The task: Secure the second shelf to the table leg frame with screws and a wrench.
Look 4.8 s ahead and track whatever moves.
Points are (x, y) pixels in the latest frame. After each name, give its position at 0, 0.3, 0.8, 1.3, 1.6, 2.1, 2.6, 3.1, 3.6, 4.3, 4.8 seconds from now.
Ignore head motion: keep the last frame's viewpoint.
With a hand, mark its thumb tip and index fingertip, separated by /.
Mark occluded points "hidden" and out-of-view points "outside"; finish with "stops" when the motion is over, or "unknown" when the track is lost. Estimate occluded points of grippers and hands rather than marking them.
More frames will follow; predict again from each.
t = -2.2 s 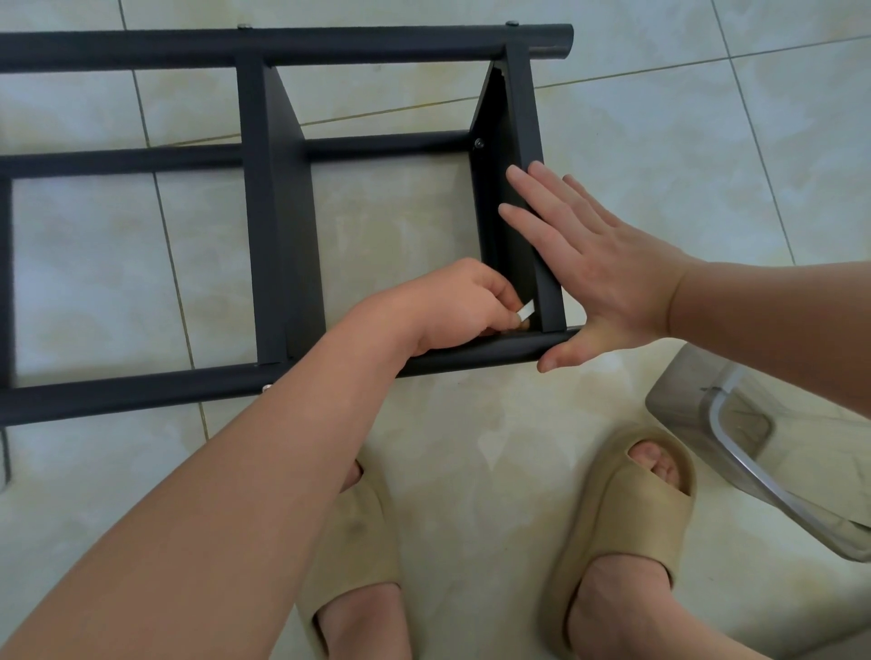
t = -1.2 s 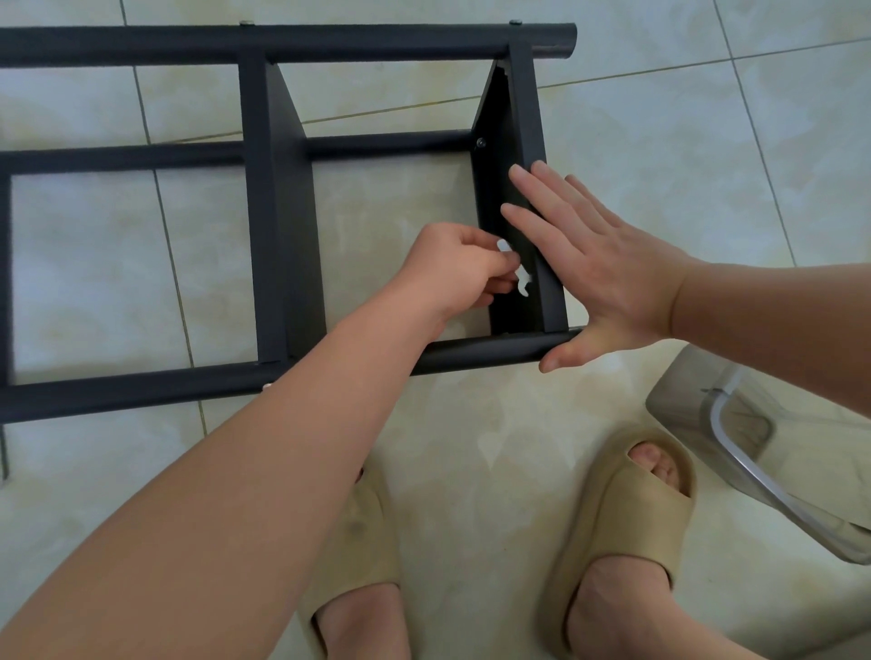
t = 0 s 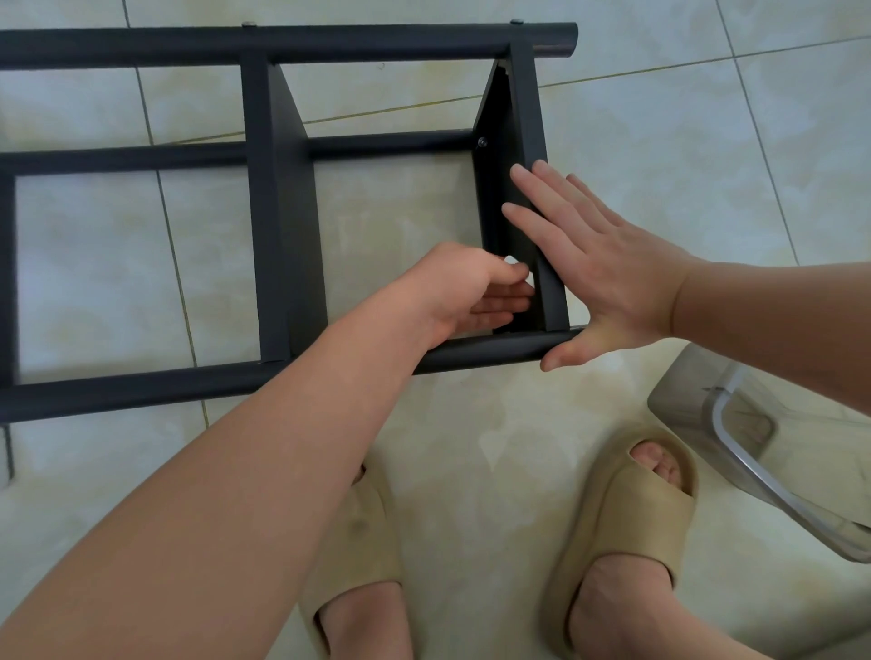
black metal three-shelf table frame: (286, 215) (286, 215) (286, 215) (287, 215) (286, 214) (282, 214) (279, 233) (288, 288) (258, 386) outside outside
small silver wrench: (520, 269) (523, 280) (524, 293) (523, 303) (526, 311) (460, 293) (442, 115) (441, 11) (656, 59) (652, 586) outside
left hand: (525, 270)/(525, 275) (520, 275)/(521, 280) (508, 298)/(522, 300) (509, 311)/(523, 316) (514, 320)/(521, 320) (452, 307)/(457, 306) (410, 118)/(410, 123) (411, 36)/(413, 24) (549, 123)/(569, 82) (536, 596)/(598, 621) outside
right hand: (524, 353)/(512, 199) (526, 354)/(511, 200) (525, 353)/(512, 199) (526, 353)/(512, 200) (525, 354)/(513, 201) (531, 365)/(511, 204) (530, 194)/(541, 85) (496, 104)/(526, 34) (714, 276)/(822, 212) outside/(767, 616) outside

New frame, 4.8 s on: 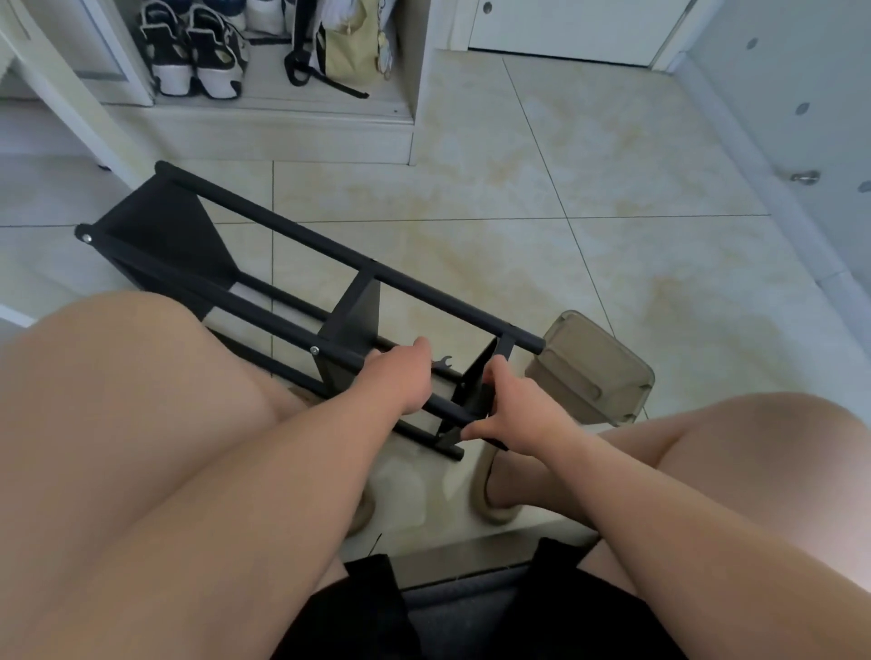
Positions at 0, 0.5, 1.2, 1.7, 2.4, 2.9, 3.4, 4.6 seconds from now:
black metal three-shelf table frame: (347, 333) (350, 327) (355, 319) stops
small silver wrench: (438, 363) (446, 388) (473, 380) (476, 376) (475, 379) (473, 382) (469, 388) (462, 401)
left hand: (408, 371)/(421, 365) (431, 382)/(428, 386) (473, 371)/(470, 374) (478, 370)/(478, 375) (471, 371)/(472, 384) (464, 377)/(466, 393) (460, 377)/(468, 390) (450, 395)/(454, 397)
right hand: (457, 436)/(487, 386) (455, 438)/(507, 327) stops

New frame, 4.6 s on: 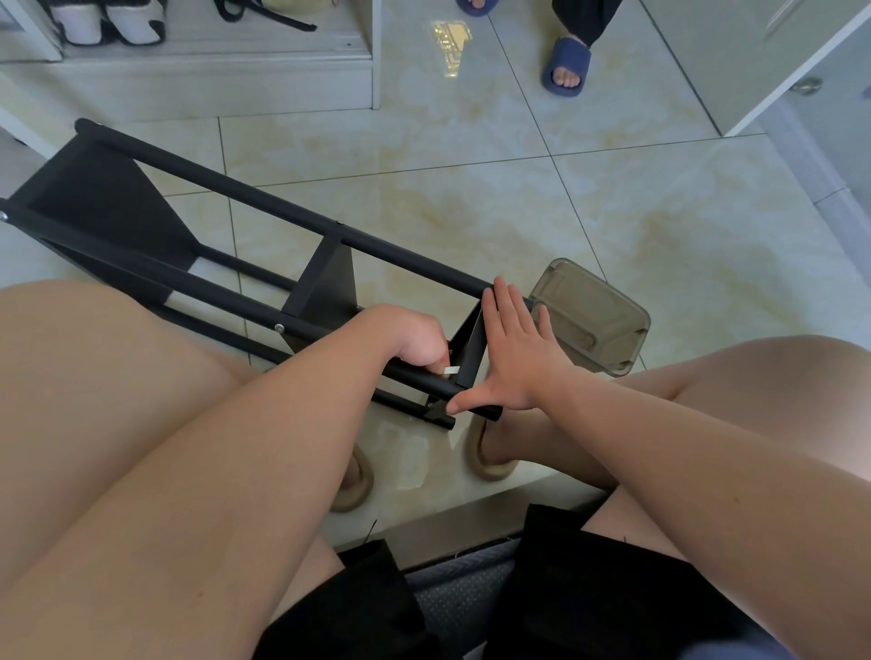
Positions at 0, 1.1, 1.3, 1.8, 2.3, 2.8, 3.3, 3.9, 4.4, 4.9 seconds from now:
small silver wrench: (449, 370) (458, 340) (458, 341) (459, 348) (457, 349) (455, 354) (450, 359) (447, 370) (446, 359) (444, 360)
left hand: (435, 366)/(440, 366) (457, 334)/(458, 342) (457, 334)/(459, 344) (456, 337)/(458, 349) (453, 339)/(459, 350) (447, 338)/(455, 351) (442, 350)/(447, 367) (433, 365)/(431, 365) (430, 354)/(436, 357) (425, 351)/(437, 355)

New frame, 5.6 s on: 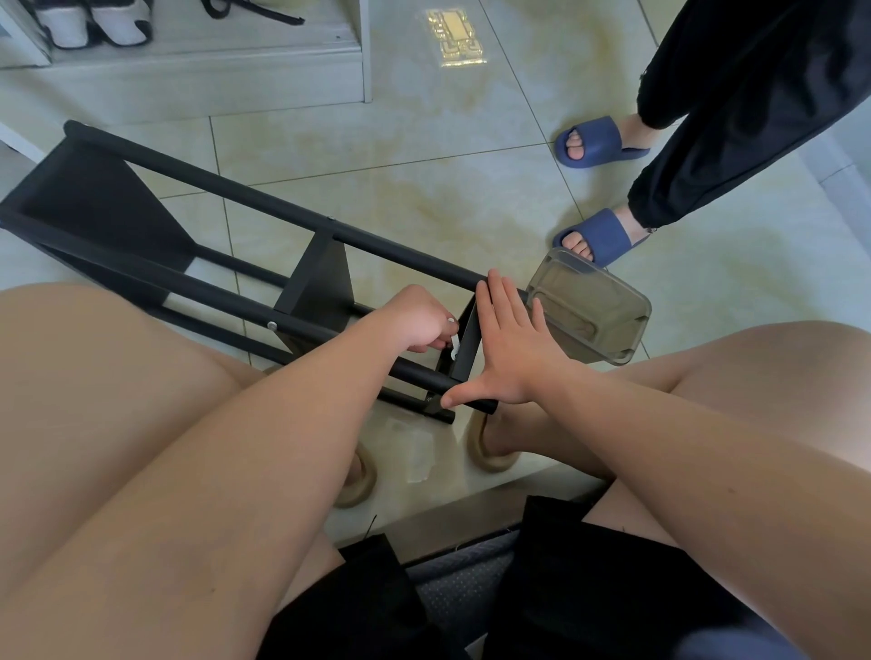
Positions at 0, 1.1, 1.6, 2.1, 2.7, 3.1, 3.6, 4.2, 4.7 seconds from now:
small silver wrench: (453, 336) (454, 341) (450, 348) (446, 353) (442, 363) (437, 360) (447, 351) (449, 341) (453, 333)
left hand: (452, 323)/(452, 324) (454, 332)/(453, 344) (444, 334)/(448, 344) (436, 343)/(443, 351) (427, 361)/(432, 363) (421, 354)/(423, 358) (443, 345)/(452, 347) (452, 330)/(450, 328) (453, 331)/(453, 325)

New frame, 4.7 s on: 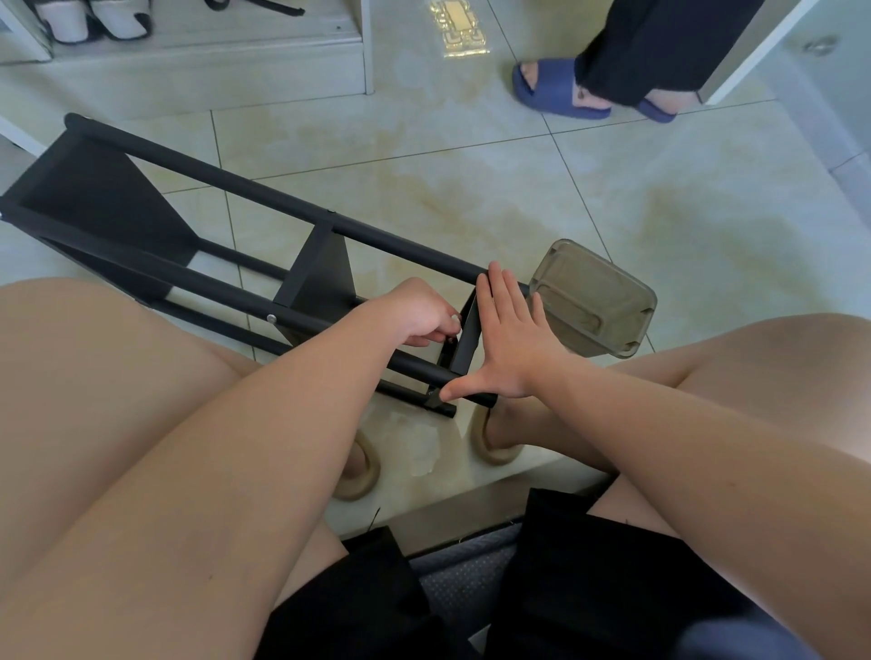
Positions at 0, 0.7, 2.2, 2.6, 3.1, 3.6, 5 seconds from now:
black metal three-shelf table frame: (314, 280) (313, 279) (311, 278) (311, 272) (291, 270) (302, 262) (348, 180)
small silver wrench: (456, 327) (455, 333) (441, 354) (415, 322) (446, 200) (422, 195) (424, 216)
left hand: (455, 324)/(456, 318) (454, 326)/(457, 335) (425, 349)/(425, 356) (398, 325)/(392, 328) (416, 202)/(418, 209) (401, 196)/(402, 195) (409, 215)/(410, 219)
right hand: (435, 395)/(484, 273) (433, 394)/(483, 273) (433, 394)/(482, 273) (433, 382)/(480, 269) (473, 292)/(484, 246) (470, 266)/(494, 254) (471, 238)/(473, 186)

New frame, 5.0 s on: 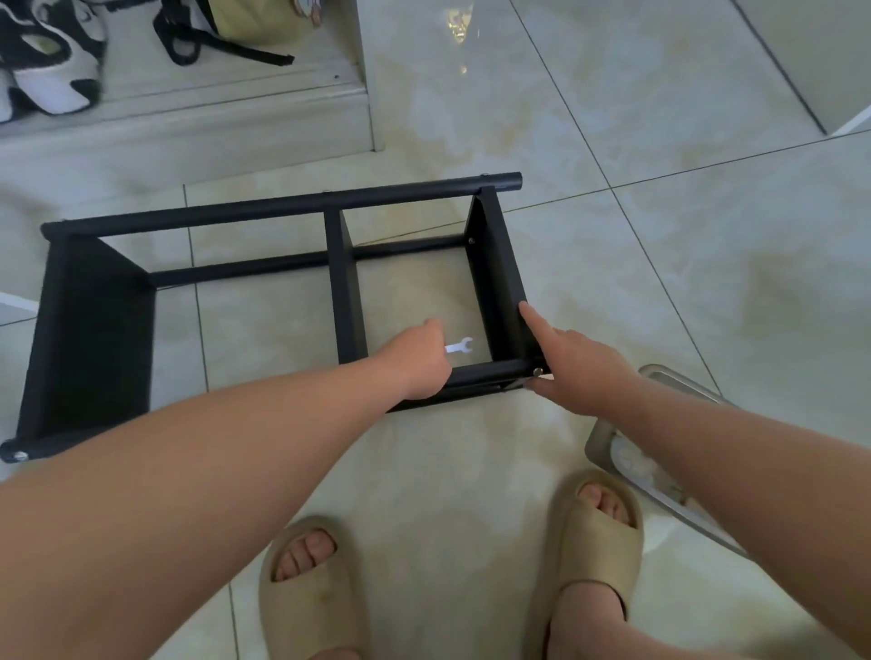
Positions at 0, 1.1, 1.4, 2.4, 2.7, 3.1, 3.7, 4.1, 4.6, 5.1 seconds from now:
black metal three-shelf table frame: (344, 302) (328, 321) stops
small silver wrench: (453, 348) (485, 388) (482, 377) (484, 373) (485, 372) (484, 376) (481, 385) (479, 391) (477, 401) (477, 403)
left hand: (432, 350)/(433, 352) (480, 381)/(481, 383) (488, 368)/(481, 366) (484, 364)/(482, 365) (486, 366)/(482, 370) (481, 370)/(487, 376) (472, 379)/(481, 385) (467, 388)/(475, 394) (468, 404)/(474, 409) (471, 407)/(472, 410)
right hand: (521, 374)/(523, 298) (491, 439)/(484, 318) stops

